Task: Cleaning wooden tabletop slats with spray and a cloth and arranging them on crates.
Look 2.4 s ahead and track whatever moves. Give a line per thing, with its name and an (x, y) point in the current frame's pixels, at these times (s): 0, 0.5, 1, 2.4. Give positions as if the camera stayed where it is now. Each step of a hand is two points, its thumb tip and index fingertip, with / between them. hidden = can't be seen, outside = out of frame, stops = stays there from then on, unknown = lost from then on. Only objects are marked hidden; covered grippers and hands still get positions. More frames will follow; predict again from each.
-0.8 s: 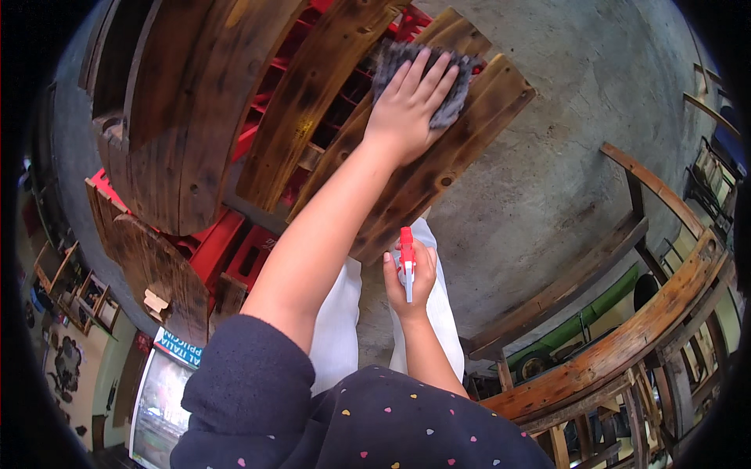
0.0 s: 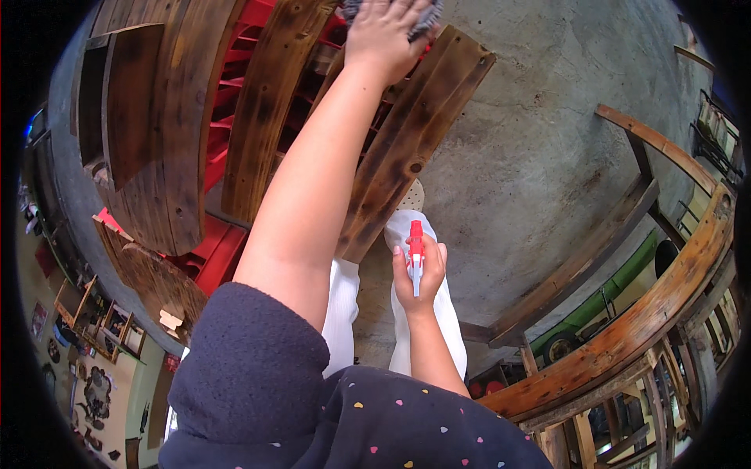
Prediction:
gray fluffy cloth: (393, 12) (312, 189) (327, 190) (388, 202)
spray bottle with red nozzle: (415, 257) (411, 256) (406, 270) (440, 267)
left hand: (430, 33)/outside (338, 210)/(336, 176) (351, 208)/(343, 173) (396, 232)/(420, 197)
right hand: (397, 249)/(411, 234) (391, 249)/(405, 235) (384, 261)/(400, 244) (420, 249)/(436, 238)

